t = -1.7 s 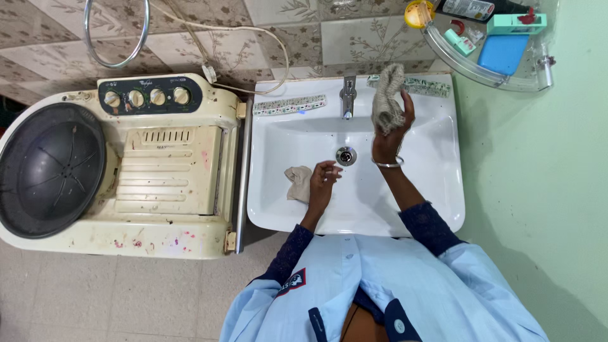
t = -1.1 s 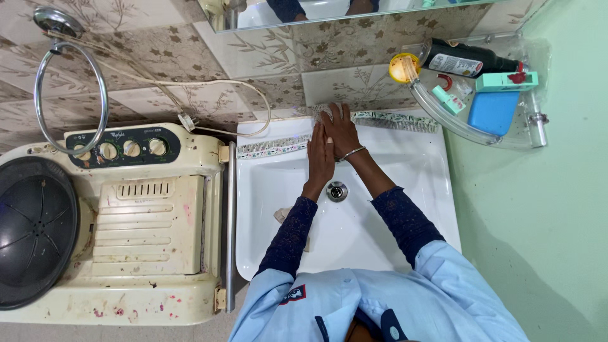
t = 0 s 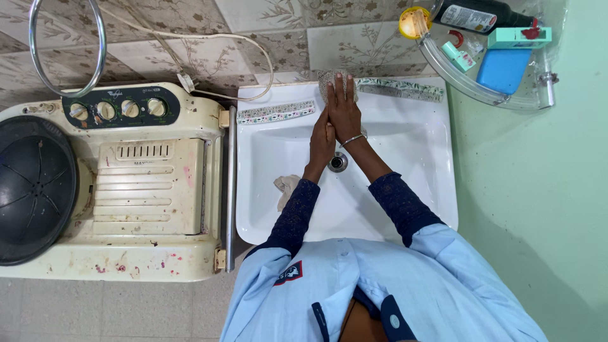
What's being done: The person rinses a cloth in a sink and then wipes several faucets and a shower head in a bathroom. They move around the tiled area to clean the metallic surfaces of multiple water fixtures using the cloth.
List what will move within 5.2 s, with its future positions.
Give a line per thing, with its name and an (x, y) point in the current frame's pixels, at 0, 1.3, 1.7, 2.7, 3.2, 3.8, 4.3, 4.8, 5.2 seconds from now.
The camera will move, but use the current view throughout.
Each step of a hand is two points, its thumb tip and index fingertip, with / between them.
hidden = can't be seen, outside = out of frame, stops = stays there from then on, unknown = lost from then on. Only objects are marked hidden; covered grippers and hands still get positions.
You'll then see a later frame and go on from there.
beige knitted cloth: (334, 85) (332, 107) (340, 126) (335, 81) (350, 93) (345, 88) (352, 105) (343, 92) (345, 97)
left hand: (329, 124)/(326, 106) (344, 128)/(326, 109) (353, 150)/(329, 129) (367, 105)/(352, 82) (361, 109)/(342, 84) (364, 119)/(343, 91) (360, 119)/(344, 93) (349, 111)/(344, 95) (342, 109)/(343, 94)
right hand: (334, 104)/(331, 83) (336, 110)/(344, 96) (342, 131)/(349, 119) (340, 83)/(345, 66) (351, 102)/(345, 97) (332, 106)/(351, 88) (349, 88)/(341, 74) (333, 78)/(329, 82) (341, 70)/(336, 80)

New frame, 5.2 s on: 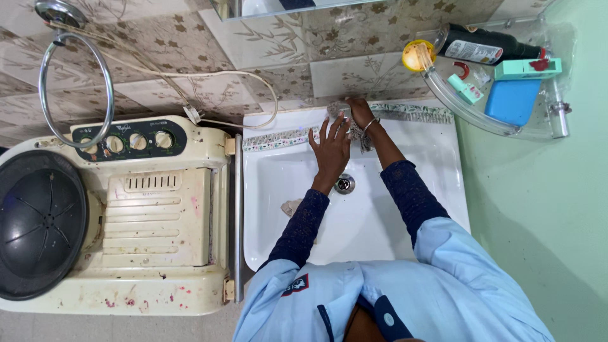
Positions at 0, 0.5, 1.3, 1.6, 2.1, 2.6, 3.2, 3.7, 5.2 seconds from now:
beige knitted cloth: (350, 122) (359, 156) (373, 160) (371, 106) (342, 105) (354, 133) (340, 147) (349, 134) outside
left hand: (348, 137)/(348, 123) (343, 143)/(348, 124) (347, 141)/(348, 122) (348, 148)/(342, 132) (346, 159)/(338, 147) (344, 187)/(343, 182) (354, 198)/(357, 194) (354, 205)/(358, 201) outside
right hand: (345, 96)/(341, 106) (355, 125)/(355, 135) (368, 137)/(365, 140) (335, 110)/(334, 93) (343, 130)/(332, 118) (324, 150)/(327, 148) (344, 162)/(338, 135) (348, 129)/(352, 98) outside

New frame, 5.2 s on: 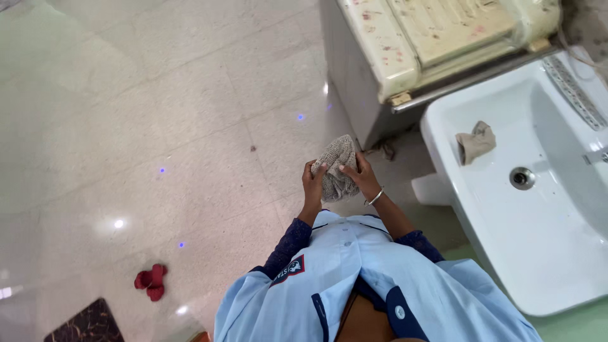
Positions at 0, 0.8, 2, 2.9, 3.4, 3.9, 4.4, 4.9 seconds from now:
beige knitted cloth: (335, 167) (255, 111) outside outside outside outside outside outside
left hand: (324, 165)/(322, 162) (233, 102)/(232, 104) outside outside outside outside outside outside
right hand: (341, 166)/(343, 155) (270, 112)/(259, 97) outside outside outside outside outside outside

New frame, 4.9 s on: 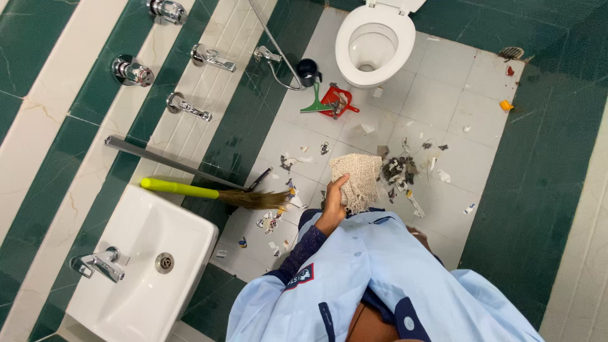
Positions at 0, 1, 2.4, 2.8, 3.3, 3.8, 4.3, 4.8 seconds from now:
beige knitted cloth: (356, 181) (257, 135) (128, 76) (157, 101) (132, 68) (148, 68) (133, 73) (162, 84)
left hand: (346, 176)/(353, 172) (255, 142)/(259, 136) (164, 56)/(137, 50) (171, 52)/(155, 48) (145, 82)/(124, 83) (147, 109)/(150, 94) (156, 68)/(126, 71) (185, 87)/(162, 83)
right hand: (402, 218)/(408, 220) (253, 134)/(247, 109) (140, 68)/(138, 64) (183, 82)/(169, 90) (132, 84)/(121, 71) (130, 93)/(128, 90) (138, 72)/(133, 60) (170, 87)/(165, 70)

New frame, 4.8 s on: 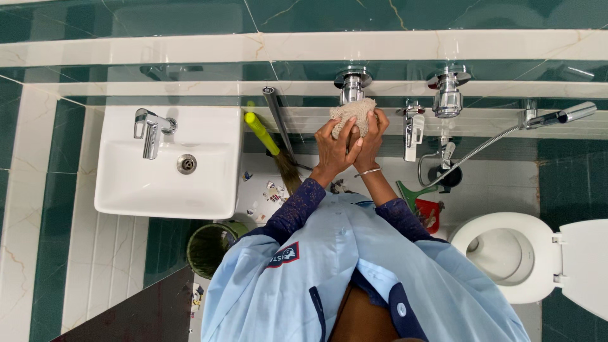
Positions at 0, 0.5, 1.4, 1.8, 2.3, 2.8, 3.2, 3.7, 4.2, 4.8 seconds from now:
beige knitted cloth: (352, 116) (341, 127) (346, 144) (353, 149) (336, 138) (342, 152) (342, 152) (342, 163) (292, 185) (142, 116)
left hand: (361, 140)/(353, 119) (345, 136)/(338, 115) (347, 128)/(341, 110) (358, 123)/(344, 118) (360, 137)/(358, 123) (346, 174)/(343, 148) (337, 143)/(331, 127) (337, 164)/(331, 153) (285, 188)/(273, 168) (156, 134)/(133, 119)
right hand: (353, 125)/(370, 112) (339, 131)/(349, 116) (341, 126)/(351, 119) (358, 112)/(361, 105) (360, 130)/(347, 128) (348, 145)/(352, 136) (339, 132)/(351, 124) (343, 150)/(352, 146) (294, 171)/(300, 162) (146, 128)/(134, 117)

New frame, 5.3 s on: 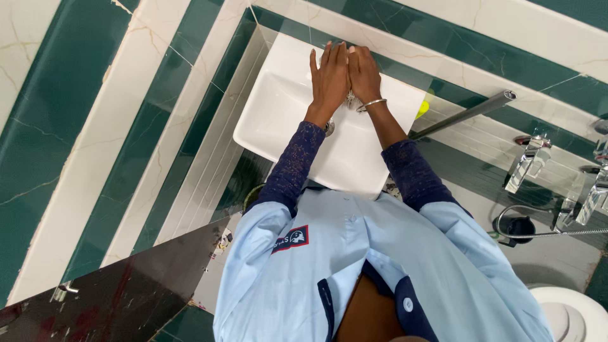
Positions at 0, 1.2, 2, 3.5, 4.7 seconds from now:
beige knitted cloth: (350, 93) (331, 82) (332, 119) (326, 119) (348, 74)
left hand: (345, 64)/(342, 44) (324, 106)/(318, 89) (327, 94)/(327, 77) (322, 94)/(323, 95) (370, 73)/(336, 45)
right hand: (351, 50)/(347, 54) (322, 99)/(319, 83) (337, 96)/(333, 88) (344, 100)/(340, 99) (353, 71)/(334, 54)

